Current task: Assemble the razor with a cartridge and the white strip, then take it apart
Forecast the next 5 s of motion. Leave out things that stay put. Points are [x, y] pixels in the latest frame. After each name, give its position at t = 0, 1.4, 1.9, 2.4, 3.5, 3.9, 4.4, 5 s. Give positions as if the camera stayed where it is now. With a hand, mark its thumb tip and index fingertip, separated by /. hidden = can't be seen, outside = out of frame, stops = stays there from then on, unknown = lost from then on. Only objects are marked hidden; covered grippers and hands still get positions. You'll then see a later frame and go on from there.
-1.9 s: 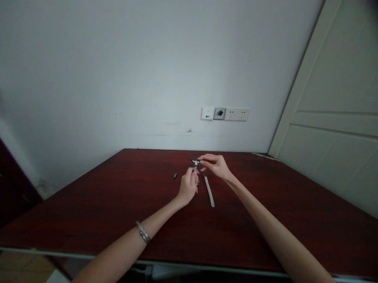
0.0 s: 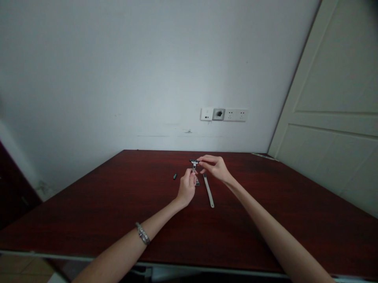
black and silver razor: [194, 167] [191, 167] [190, 167] [185, 177] [183, 183] [184, 186] stops
small teal razor cartridge: [175, 176] [175, 176] [175, 176] [175, 176] [176, 176] [175, 172] [189, 168] [190, 171]
left hand: [194, 173]/[196, 176] [192, 162]/[190, 163] [193, 164]/[188, 164] [171, 178]/[169, 178] [175, 181]/[177, 174] [175, 176]/[177, 170] [188, 173]/[190, 165] [189, 177]/[192, 169]
right hand: [201, 163]/[197, 163] [191, 173]/[194, 178] [187, 176]/[192, 180] [183, 186]/[186, 187] [178, 189]/[185, 191] [192, 168]/[198, 177] [192, 170]/[191, 173] [190, 173]/[190, 176]

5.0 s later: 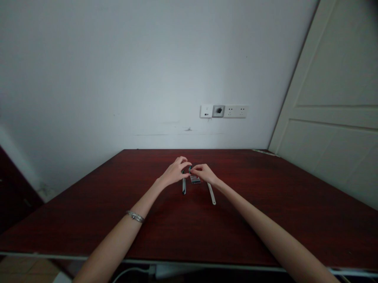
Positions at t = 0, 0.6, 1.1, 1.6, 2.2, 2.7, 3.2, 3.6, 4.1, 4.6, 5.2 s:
small teal razor cartridge: [191, 169] [193, 163] [192, 162] [191, 163] [193, 169] [194, 169] [196, 176] [196, 177] [196, 178] [197, 180] hidden
left hand: [190, 175]/[193, 166] [188, 164]/[188, 166] [190, 166]/[191, 167] [189, 166]/[190, 168] [188, 172]/[189, 173] [190, 172]/[190, 171] [195, 186]/[195, 171] [192, 183]/[195, 169] [192, 184]/[195, 168] [194, 184]/[196, 168] [170, 161]/[175, 156]
right hand: [191, 170]/[191, 174] [194, 163]/[193, 167] [193, 163]/[193, 165] [195, 164]/[195, 160] [198, 169]/[195, 168] [200, 171]/[199, 169] [202, 177]/[201, 176] [202, 178]/[201, 177] [200, 179]/[200, 178] [200, 175]/[200, 175] [179, 183]/[185, 181]

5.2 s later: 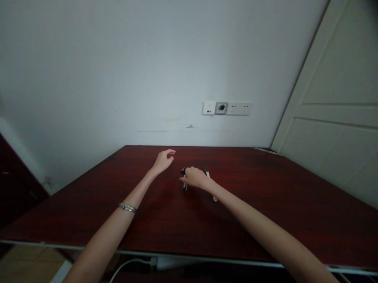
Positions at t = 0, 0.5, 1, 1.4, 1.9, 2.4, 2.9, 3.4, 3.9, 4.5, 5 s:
black and silver razor: [184, 178] [183, 177] [192, 167] [237, 163] [251, 170] [254, 166] stops
clear cartridge case: [197, 177] [197, 177] [197, 177] [197, 177] [198, 175] [199, 173] [213, 167] [221, 168] [239, 159] [259, 170] [259, 174]
long white strip: [209, 175] [209, 175] [209, 175] [209, 175] [209, 175] [209, 175] [209, 175] [209, 175] [209, 175] [209, 175] [215, 182]
left hand: [171, 157]/[176, 153] [171, 160]/[177, 156] [179, 162]/[180, 159] [190, 177]/[190, 166] [195, 181]/[196, 169] [195, 178]/[198, 168] [211, 173]/[209, 164] [217, 174]/[213, 165] [210, 168]/[205, 171] [209, 177]/[205, 179] [212, 179]/[208, 178]
right hand: [180, 179]/[186, 177] [182, 183]/[183, 179] [190, 170]/[193, 170] [234, 166]/[239, 170] [249, 174]/[254, 178] [239, 174]/[243, 175] [217, 180]/[215, 163] [223, 176]/[220, 168] [243, 166]/[239, 157] [263, 175]/[255, 170] [263, 177]/[259, 167]

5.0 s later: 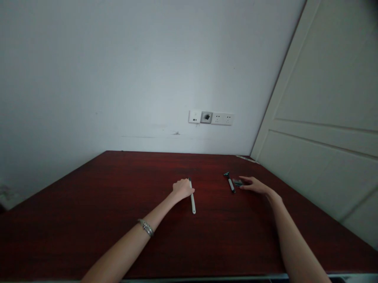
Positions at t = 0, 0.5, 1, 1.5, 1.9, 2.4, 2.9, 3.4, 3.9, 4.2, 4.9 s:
long white strip: [193, 197] [195, 189] [205, 179] [214, 178] [239, 179] [248, 186] [247, 189] stops
left hand: [193, 190]/[190, 189] [196, 185]/[193, 186] [207, 174]/[204, 178] [216, 173]/[212, 179] [204, 170]/[203, 179] [193, 170]/[193, 179] [186, 171]/[187, 179] [178, 177]/[179, 177] [181, 186]/[180, 179] stops
right hand: [241, 187]/[238, 177] [231, 177]/[230, 180] [204, 188]/[208, 194] [214, 185]/[216, 190] [239, 185]/[240, 191] [249, 192]/[252, 198] [245, 190]/[251, 195] [200, 181]/[202, 180] [186, 184]/[183, 179] [186, 184]/[184, 179] [189, 181]/[188, 177]

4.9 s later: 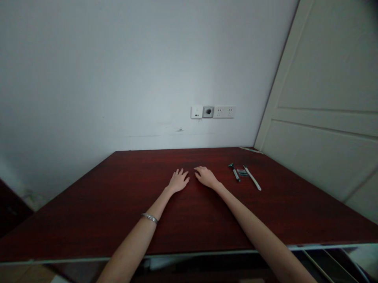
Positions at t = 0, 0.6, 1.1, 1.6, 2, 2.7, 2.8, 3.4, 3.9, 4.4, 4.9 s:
long white strip: [253, 178] [253, 178] [252, 177] [252, 171] [209, 164] [183, 167] [182, 170] [177, 181] stops
left hand: [190, 178]/[188, 172] [190, 178]/[188, 172] [190, 178]/[188, 172] [189, 178]/[188, 173] [196, 163]/[195, 168] [183, 163]/[182, 169] [181, 165]/[180, 171] [178, 176]/[177, 178] [177, 179]/[176, 178] [179, 178]/[177, 179] [180, 170]/[174, 175]
right hand: [197, 173]/[195, 169] [249, 175]/[253, 173] [250, 179]/[251, 180] [249, 171]/[250, 173] [209, 168]/[209, 164] [184, 171]/[186, 170] [185, 170]/[187, 169] [229, 167]/[231, 167] [232, 172]/[234, 170] stops

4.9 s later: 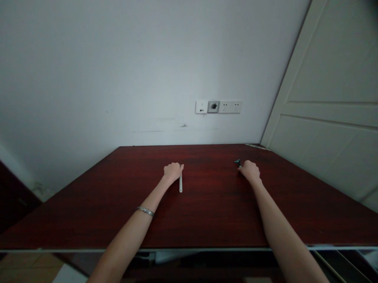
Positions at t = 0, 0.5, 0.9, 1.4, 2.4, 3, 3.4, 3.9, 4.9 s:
black and silver razor: [240, 166] [210, 165] [194, 171] [195, 172] stops
clear cartridge case: [249, 169] [249, 169] [249, 169] [249, 169] [249, 169] [249, 169] [233, 166] [192, 167] hidden
long white strip: [181, 178] [181, 178] [180, 178] [181, 177] [182, 176] [182, 176] [180, 173] [175, 168] [184, 166]
left hand: [184, 165]/[178, 170] [182, 172]/[177, 175] [183, 175]/[179, 175] [183, 173]/[180, 173] [182, 169]/[179, 172] [183, 172]/[180, 173] [181, 170]/[178, 171] [176, 165]/[173, 168] [186, 163]/[183, 168]
right hand: [238, 168]/[242, 167] [210, 167]/[211, 167] [195, 173]/[197, 172] [194, 174]/[196, 172] [245, 165]/[244, 156] [251, 173]/[246, 165] [236, 170]/[233, 161] [195, 172]/[192, 161] [185, 171]/[189, 176]

